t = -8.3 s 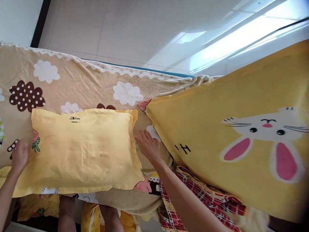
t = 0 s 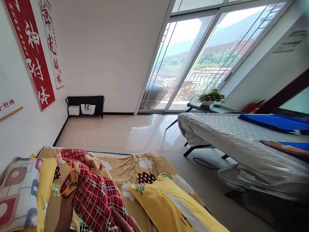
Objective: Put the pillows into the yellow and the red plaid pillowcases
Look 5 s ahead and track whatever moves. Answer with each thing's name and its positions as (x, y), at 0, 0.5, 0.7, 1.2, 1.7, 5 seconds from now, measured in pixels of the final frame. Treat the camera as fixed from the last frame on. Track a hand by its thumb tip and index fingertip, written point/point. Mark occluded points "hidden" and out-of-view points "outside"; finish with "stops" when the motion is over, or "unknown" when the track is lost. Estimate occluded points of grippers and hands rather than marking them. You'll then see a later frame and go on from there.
red plaid pillowcase with puppy print: (94, 190) (100, 209) (103, 206) (112, 204) (105, 196) (97, 181)
left hand: (76, 188)/(71, 182) (65, 181)/(62, 175) (59, 180)/(57, 170) (104, 224)/(107, 217) (96, 191)/(99, 190) (49, 162)/(50, 162)

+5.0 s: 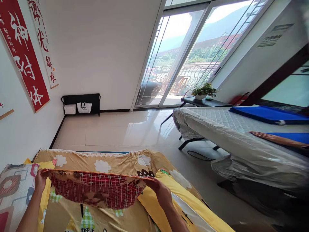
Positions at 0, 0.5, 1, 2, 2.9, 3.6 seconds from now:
red plaid pillowcase with puppy print: (97, 188) (98, 198) (98, 204) (99, 195) (96, 199) (98, 199)

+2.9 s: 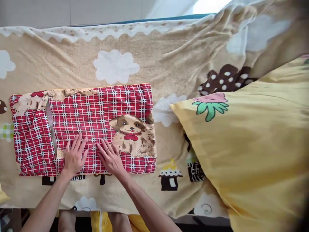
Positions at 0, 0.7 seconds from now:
left hand: (81, 146)/(80, 134) (46, 124)/(38, 114)
right hand: (105, 151)/(103, 141) (79, 131)/(72, 121)

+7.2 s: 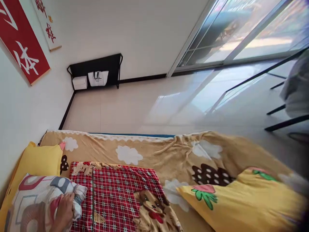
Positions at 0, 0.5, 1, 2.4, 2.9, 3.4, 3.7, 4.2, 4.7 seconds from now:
red plaid pillowcase with puppy print: (121, 198) (125, 202) (129, 200) (142, 196) (139, 198) (136, 189) (137, 198) (137, 205) (137, 206)
white pillow with geometric pattern: (41, 205) (52, 202) (68, 189) (81, 185) (78, 189) (83, 189) (83, 191) (76, 204) (76, 209)
left hand: (66, 208)/(75, 197) (76, 206)/(79, 204) (84, 206)/(88, 202) (102, 202)/(106, 200) (95, 186)/(95, 186) (103, 185)/(101, 192) (80, 188)/(79, 179) (62, 196)/(60, 195) (62, 207)/(61, 203)

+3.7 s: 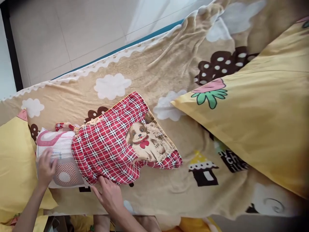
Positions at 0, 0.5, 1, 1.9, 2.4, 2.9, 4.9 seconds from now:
red plaid pillowcase with puppy print: (123, 140) (123, 141) (124, 145) (125, 155) (104, 183) (120, 149) hidden
white pillow with geometric pattern: (62, 159) (66, 164) (68, 168) (69, 178) (71, 198) (71, 172) hidden
left hand: (56, 159)/(53, 150) (46, 171)/(46, 168) (50, 179)/(49, 174) (53, 199)/(51, 190) (59, 210)/(54, 202) (59, 189)/(58, 182) unknown
right hand: (94, 183)/(100, 183) (102, 182)/(104, 182) unknown

